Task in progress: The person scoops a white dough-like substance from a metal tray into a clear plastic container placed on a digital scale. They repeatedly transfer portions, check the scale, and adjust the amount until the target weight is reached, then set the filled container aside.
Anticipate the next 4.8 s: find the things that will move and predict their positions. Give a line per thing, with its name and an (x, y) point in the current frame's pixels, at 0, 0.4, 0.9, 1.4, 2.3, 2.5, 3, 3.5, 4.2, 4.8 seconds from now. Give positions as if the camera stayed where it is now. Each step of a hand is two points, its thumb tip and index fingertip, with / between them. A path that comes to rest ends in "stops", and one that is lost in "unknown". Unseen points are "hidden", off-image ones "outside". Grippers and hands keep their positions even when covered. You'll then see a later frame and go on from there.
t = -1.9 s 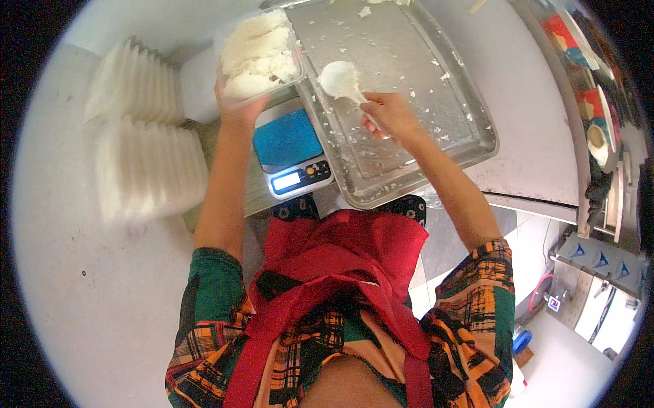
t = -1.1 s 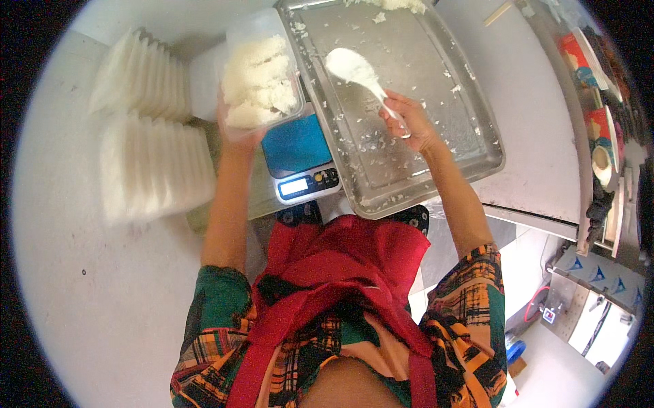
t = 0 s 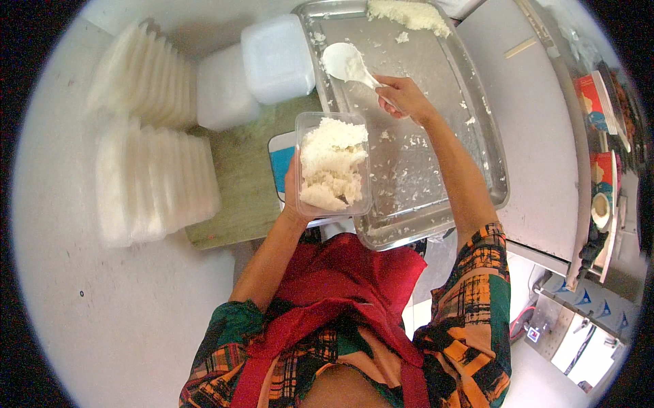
white plastic rice paddle: (350, 67) (350, 59) (341, 38) (339, 46) (363, 80) (369, 97) (346, 141) (415, 98) (391, 31) (381, 18)
right hand: (379, 91)/(372, 80) (369, 82)/(363, 74) (357, 59)/(355, 48) (375, 65)/(368, 56) (395, 112)/(387, 97) (414, 141)/(405, 121) (402, 186)/(381, 165) (434, 129)/(426, 119) (399, 49)/(400, 36) (387, 34)/(387, 21)

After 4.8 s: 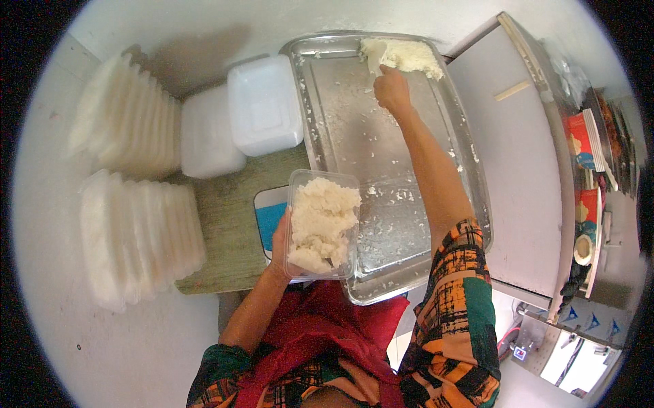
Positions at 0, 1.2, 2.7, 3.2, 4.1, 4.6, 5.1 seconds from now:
white plastic rice paddle: (376, 61) (369, 197) (372, 220) (329, 255) (419, 204) (356, 188) (359, 187)
clear plastic container of white food: (323, 224) (331, 245) (305, 265) (291, 282) (272, 231) (282, 220) (281, 219)
left hand: (288, 208)/(317, 201) (297, 209)/(333, 200) (265, 230)/(302, 206) (256, 251)/(285, 215) (245, 214)/(256, 195) (260, 223)/(260, 212) (255, 229)/(251, 210)
right hand: (381, 79)/(381, 64) (407, 258)/(399, 236) (415, 291)/(407, 274) (385, 314)/(369, 301) (420, 242)/(422, 221) (373, 228)/(372, 202) (389, 223)/(383, 202)

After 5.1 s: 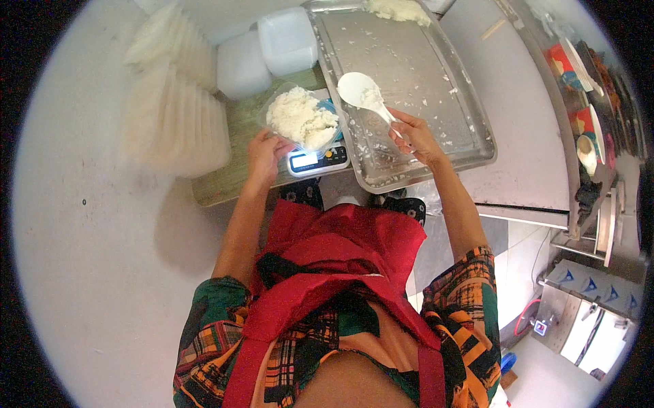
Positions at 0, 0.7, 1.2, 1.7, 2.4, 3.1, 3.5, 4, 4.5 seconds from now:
white plastic rice paddle: (366, 97) (378, 93) (370, 95) (372, 111) (363, 99) (348, 112) (331, 111) (382, 118) (424, 131)
left hand: (277, 138)/(274, 128) (277, 137)/(276, 128) (278, 137)/(275, 128) (278, 137)/(275, 126) (278, 139)/(274, 130) (279, 136)/(273, 127) (261, 130)/(255, 119) (248, 105)/(251, 98) (247, 84)/(245, 70)
right hand: (395, 124)/(388, 111) (397, 122)/(392, 106) (394, 128)/(387, 110) (399, 140)/(391, 124) (385, 127)/(382, 115) (387, 154)/(379, 130) (385, 161)/(369, 137) (412, 167)/(407, 145) (436, 177)/(439, 157)

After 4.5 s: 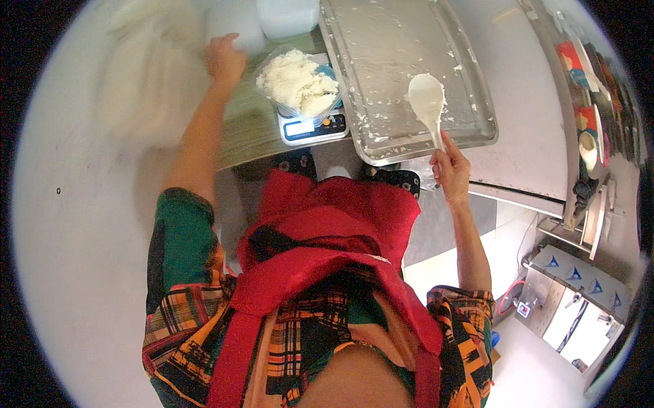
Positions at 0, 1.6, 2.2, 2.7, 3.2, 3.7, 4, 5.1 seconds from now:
white plastic rice paddle: (428, 104) (397, 118) stops
clear plastic container of white food: (298, 84) (298, 84) (298, 84) (298, 84) (295, 83) (291, 113) (301, 115) (242, 76)
clear plastic lid: (233, 22) (314, 91) (302, 80) (299, 83) (298, 82) (294, 111) (303, 112) (247, 67)
left hand: (237, 49)/(235, 34) (260, 50)/(263, 48) (260, 64)/(261, 53) (254, 75)/(252, 79) (256, 74)/(255, 79) (252, 84)/(271, 93) (255, 90)/(276, 95) (210, 30)/(209, 42)
right hand: (437, 153)/(441, 133) (379, 117)/(378, 100) (348, 92)/(350, 82) (346, 87)/(346, 80) (345, 86)/(340, 78) (351, 93)/(347, 76) (360, 88)/(361, 69) (317, 7)/outside

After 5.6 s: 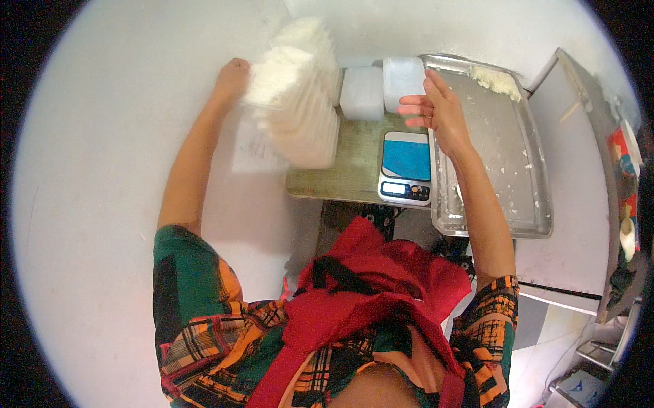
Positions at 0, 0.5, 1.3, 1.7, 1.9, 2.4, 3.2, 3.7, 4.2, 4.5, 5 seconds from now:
white plastic rice paddle: (465, 189) (465, 189) (465, 189) (465, 189) (465, 189) (465, 189) (525, 192) (540, 170) (536, 151) (540, 179) (533, 155)
clear plastic container of white food: (280, 79) (280, 90) (287, 92) (274, 86) stops
clear plastic lid: (279, 76) (279, 89) (284, 91) (273, 83) stops
empty clear plastic container: (404, 81) (404, 81) (404, 81) (398, 74) (394, 69) (396, 114) (446, 163) (451, 165) stops
left hand: (245, 65)/(245, 66) (288, 76)/(271, 59) (289, 97)/(277, 70) (270, 59)/(297, 46) (292, 71)/(313, 62) (364, 106)/(397, 116) (423, 148)/(434, 155) (429, 158)/(435, 159) (431, 165)/(433, 163) stops
right hand: (426, 79)/(426, 73) (432, 104)/(429, 101) (424, 99)/(429, 102) (427, 94)/(431, 96) (428, 87)/(432, 90) (432, 154)/(432, 153) (519, 224)/(527, 210) (535, 193)/(538, 184) (541, 182)/(540, 169) (542, 204)/(542, 189) (540, 184)/(539, 167)

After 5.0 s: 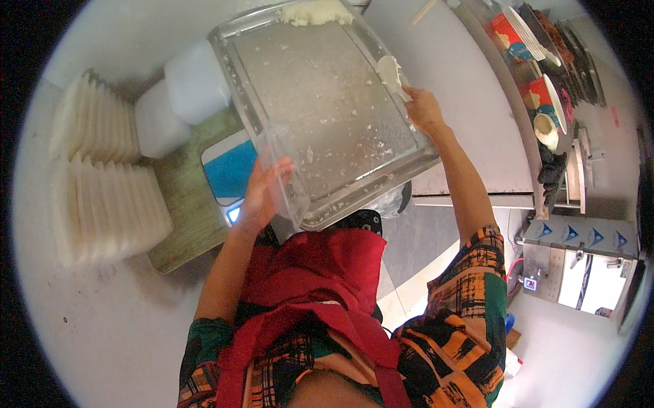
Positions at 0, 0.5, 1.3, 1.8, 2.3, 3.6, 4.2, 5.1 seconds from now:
white plastic rice paddle: (391, 78) (369, 97) (372, 81) (364, 122) (349, 142) (324, 158) (338, 186) (411, 149)
empty clear plastic container: (282, 173) (282, 174) (282, 175) (283, 169) (289, 150) (287, 129) (292, 123) (267, 114)
left hand: (267, 163)/(271, 147) (270, 164)/(272, 147) (266, 166)/(272, 149) (264, 157)/(271, 144) (260, 137)/(283, 133) (246, 122)/(287, 108) (264, 111)/(285, 99) (228, 112)/(272, 90)
right hand: (410, 102)/(403, 84) (416, 116)/(397, 102) (408, 100)/(394, 89) (409, 140)/(391, 130) (395, 179)/(383, 161) (364, 209)/(357, 184) (380, 231)/(370, 208) (439, 191)/(435, 171)

